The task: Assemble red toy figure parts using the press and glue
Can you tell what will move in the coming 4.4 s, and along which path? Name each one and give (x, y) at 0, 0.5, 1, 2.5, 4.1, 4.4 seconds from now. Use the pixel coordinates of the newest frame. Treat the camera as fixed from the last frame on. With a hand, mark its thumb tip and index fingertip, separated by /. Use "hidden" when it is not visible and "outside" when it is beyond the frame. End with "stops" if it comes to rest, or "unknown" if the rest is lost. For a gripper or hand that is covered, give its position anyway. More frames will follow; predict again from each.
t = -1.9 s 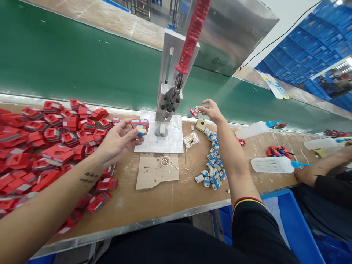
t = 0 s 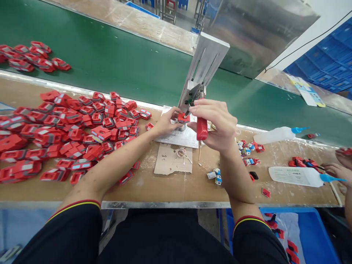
red-handled press lever: (202, 126) (198, 123) (200, 120) (188, 120) stops
bunch of red toy shells: (39, 59) (39, 59) (39, 59) (39, 59) (111, 95) hidden
left hand: (182, 125)/(181, 115) (183, 125)/(182, 115) (182, 125)/(183, 114) (178, 125)/(184, 114) (124, 101)/(118, 103) unknown
right hand: (184, 122)/(182, 117) (205, 126)/(202, 114) (201, 122)/(192, 116) (191, 133)/(192, 124) unknown

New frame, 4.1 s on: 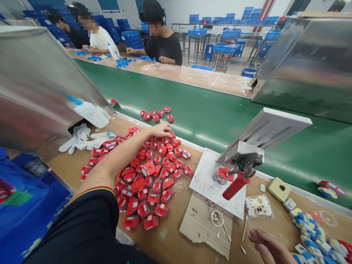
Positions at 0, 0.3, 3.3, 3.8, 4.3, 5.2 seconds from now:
bunch of red toy shells: (166, 137) hidden (175, 147) (175, 147) (175, 147) hidden
small bunch of red toy shells: (164, 114) (164, 114) (164, 114) (164, 114) (164, 114) (204, 131)

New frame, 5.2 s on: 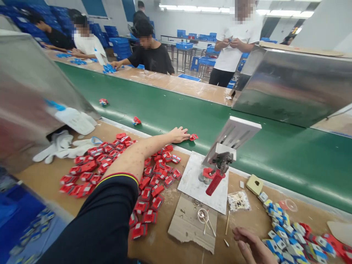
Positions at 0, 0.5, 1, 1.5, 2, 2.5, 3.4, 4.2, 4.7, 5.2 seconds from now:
red toy shell: hidden hidden hidden (142, 210) (192, 206) (184, 206) (194, 230) (188, 216) stops
cotton swab: (211, 227) (211, 227) (211, 227) (211, 227) (210, 222) (209, 217) (206, 230) (210, 220) (202, 225) (213, 223)
small bunch of red toy shells: (190, 136) (201, 145) (159, 156) hidden hidden hidden hidden hidden hidden hidden
left hand: (188, 140)/(188, 138) (201, 153)/(205, 147) (160, 155)/(161, 149) (154, 219)/(151, 192) (194, 218)/(188, 192) (183, 194)/(181, 199) (201, 242)/(202, 224) (196, 224)/(195, 208) (196, 225)/(196, 214) (194, 221)/(195, 211)

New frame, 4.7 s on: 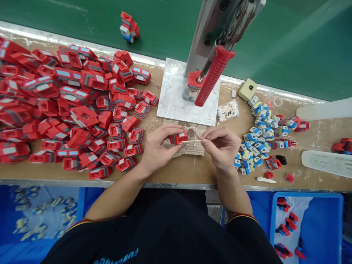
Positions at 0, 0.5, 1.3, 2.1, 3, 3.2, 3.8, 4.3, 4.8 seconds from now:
red toy shell: (179, 139) (177, 137) (174, 133) (180, 139) (177, 143) (174, 142) (191, 163) (179, 95) (182, 98)
blue and white toy part: hidden hidden (269, 128) (223, 147) (186, 149) (183, 143) (192, 183) (183, 102) (175, 107)
cotton swab: (193, 141) (204, 136) (203, 139) (203, 139) hidden hidden hidden hidden hidden
left hand: (186, 143)/(184, 134) (183, 140)/(182, 131) (181, 137)/(177, 124) (187, 145)/(183, 130) (190, 157)/(191, 131) (186, 150)/(189, 133) (203, 204)/(193, 161) (176, 114)/(182, 102) (179, 116)/(188, 100)
right hand: (201, 139)/(205, 142) (203, 136)/(205, 140) (260, 122)/(257, 115) (213, 152)/(222, 138) (190, 153)/(177, 144) (184, 152)/(175, 144) (193, 192)/(197, 163) (191, 133)/(188, 110) unknown

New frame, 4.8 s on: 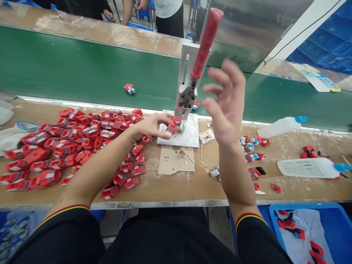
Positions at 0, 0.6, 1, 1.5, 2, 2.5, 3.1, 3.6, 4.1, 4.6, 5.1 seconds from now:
red-handled press lever: (206, 44) (184, 122) (202, 32) (202, 38) (202, 38) (202, 38) (196, 111) (190, 122) (185, 119) stops
red and blue toy figure: (177, 122) (177, 133) (178, 144) (182, 148) (204, 107) (227, 114) stops
red toy shell: (172, 129) (176, 142) (164, 151) (171, 157) (155, 136) (168, 119) (181, 120) (181, 120) (180, 120) stops
blue and white toy part: (168, 134) (169, 148) (154, 156) (163, 165) (154, 143) hidden hidden hidden hidden hidden hidden
left hand: (171, 139)/(176, 130) (172, 158)/(178, 144) (153, 165)/(166, 152) (162, 175)/(173, 159) (159, 143)/(150, 138) (174, 128)/(170, 118) (183, 127)/(182, 118) (182, 126)/(183, 117) (181, 127)/(183, 118) (152, 120)/(154, 107) (145, 121)/(140, 118)
right hand: (202, 100)/(213, 67) (185, 135)/(188, 117) (265, 47)/(213, 27) (176, 166)/(182, 148) (203, 109)/(202, 106) (223, 82)/(225, 67) (188, 107)/(186, 84) (193, 128)/(191, 116) (176, 129)/(178, 125) (199, 148)/(199, 142) (184, 156)/(182, 157)

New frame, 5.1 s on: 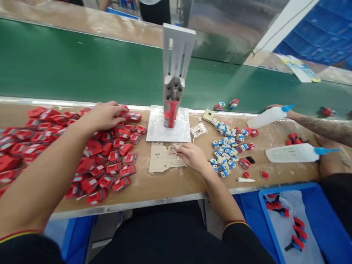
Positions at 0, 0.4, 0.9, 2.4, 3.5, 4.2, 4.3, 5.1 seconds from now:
red toy shell: (123, 111) (140, 141) (157, 148) (163, 153) (161, 150) stops
left hand: (132, 118)/(126, 116) (136, 130)/(138, 135) (156, 142)/(158, 141) (169, 157)/(166, 148) (165, 153)/(165, 147) stops
right hand: (177, 153)/(175, 154) (175, 162)/(174, 152) (173, 145)/(172, 148) (173, 145)/(173, 146) (171, 146)/(173, 148) (174, 147)/(175, 149) (177, 145)/(179, 146) (179, 145)/(179, 146)

